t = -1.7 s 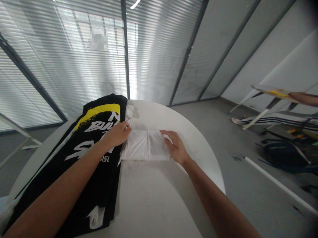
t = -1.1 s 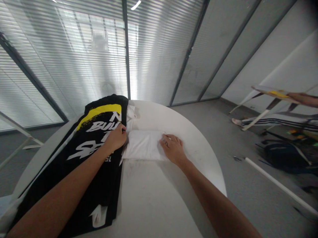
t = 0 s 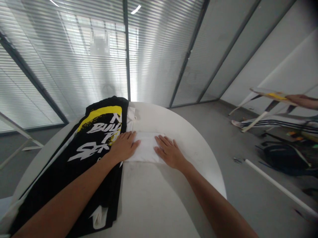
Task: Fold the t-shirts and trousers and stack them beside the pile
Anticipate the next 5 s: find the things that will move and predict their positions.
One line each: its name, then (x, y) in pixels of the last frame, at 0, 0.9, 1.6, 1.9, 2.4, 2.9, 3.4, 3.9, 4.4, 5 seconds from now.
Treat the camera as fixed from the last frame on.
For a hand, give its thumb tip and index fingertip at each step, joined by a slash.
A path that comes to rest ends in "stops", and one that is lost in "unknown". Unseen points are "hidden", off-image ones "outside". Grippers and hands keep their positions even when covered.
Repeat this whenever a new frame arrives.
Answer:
folded white t-shirt: (148, 147) (152, 143) (197, 141) stops
left hand: (139, 142)/(136, 132) (117, 133)/(115, 129) (117, 133)/(116, 129) (117, 133)/(116, 129) (116, 133)/(115, 130) (116, 133)/(116, 129) (80, 124)/(78, 126) (84, 129)/(80, 132) (96, 115)/(97, 117) (129, 135)/(132, 132)
right hand: (156, 149)/(156, 138) (149, 148)/(146, 138) (190, 134)/(193, 130) (190, 132)/(193, 127) (159, 148)/(157, 139) stops

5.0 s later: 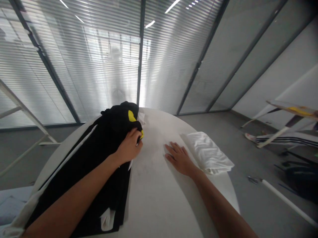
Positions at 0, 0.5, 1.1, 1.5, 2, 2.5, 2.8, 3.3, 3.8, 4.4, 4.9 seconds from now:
black t-shirt with yellow and white print: (112, 159) (114, 158) (113, 157) (117, 159) (131, 165) (132, 167) (132, 167) (134, 169) (138, 168) (141, 167) (138, 168)
left hand: (140, 140)/(143, 138) (148, 148)/(147, 146) (136, 136)/(140, 134) (125, 141)/(124, 140) (135, 155)/(132, 153) (143, 164)/(143, 162) (148, 152)/(149, 152) (148, 160)/(151, 153) (144, 159)/(145, 157) (141, 150)/(142, 149) (128, 136)/(128, 132)
right hand: (167, 155)/(166, 146) (161, 151)/(159, 143) (143, 145)/(149, 136) (156, 135)/(157, 136) (182, 128)/(182, 126) (172, 134)/(176, 129) (168, 150)/(168, 139) (172, 160)/(158, 145) (191, 152)/(184, 151) (175, 142)/(169, 139) (163, 141)/(158, 138)

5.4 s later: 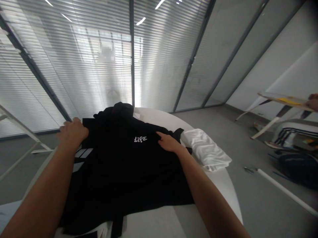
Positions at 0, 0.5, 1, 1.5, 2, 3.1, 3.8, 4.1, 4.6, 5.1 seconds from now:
black t-shirt with yellow and white print: (132, 171) (136, 171) (138, 169) (139, 169) (138, 168) hidden (141, 169) stops
left hand: (83, 126)/(78, 123) (125, 138)/(126, 134) stops
right hand: (160, 141)/(156, 131) (151, 141)/(146, 135) (158, 118)/(158, 109) (153, 125)/(148, 125) (159, 120)/(158, 110) unknown

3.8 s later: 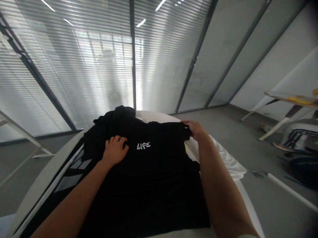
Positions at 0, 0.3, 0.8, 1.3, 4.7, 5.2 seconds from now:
black t-shirt with yellow and white print: (144, 180) (144, 179) (144, 180) (144, 179) (133, 182) (133, 182)
left hand: (126, 145)/(127, 141) (127, 145)/(127, 141) (126, 145)/(127, 141) (127, 144)/(127, 141) (103, 131)/(105, 130) (110, 130)/(112, 126)
right hand: (185, 124)/(181, 122) (176, 133)/(176, 124) (191, 123)/(191, 117) (180, 123)/(181, 118) (143, 140)/(144, 133) (143, 140)/(144, 133)

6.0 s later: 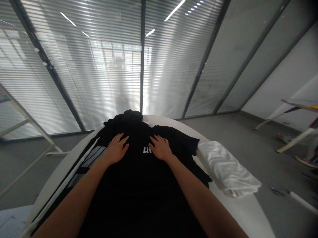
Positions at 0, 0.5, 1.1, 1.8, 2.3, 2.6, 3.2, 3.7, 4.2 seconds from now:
left hand: (127, 144)/(128, 136) (127, 135)/(126, 127) (131, 139)/(130, 129) (134, 146)/(135, 139) (135, 150)/(136, 143) (136, 150)/(137, 143) unknown

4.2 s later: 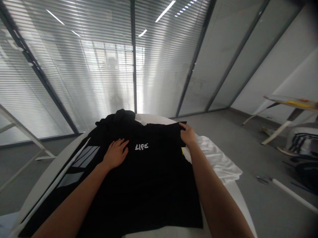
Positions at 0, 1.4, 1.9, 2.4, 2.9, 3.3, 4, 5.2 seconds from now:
right hand: (183, 131)/(180, 123) (157, 136)/(156, 130) unknown

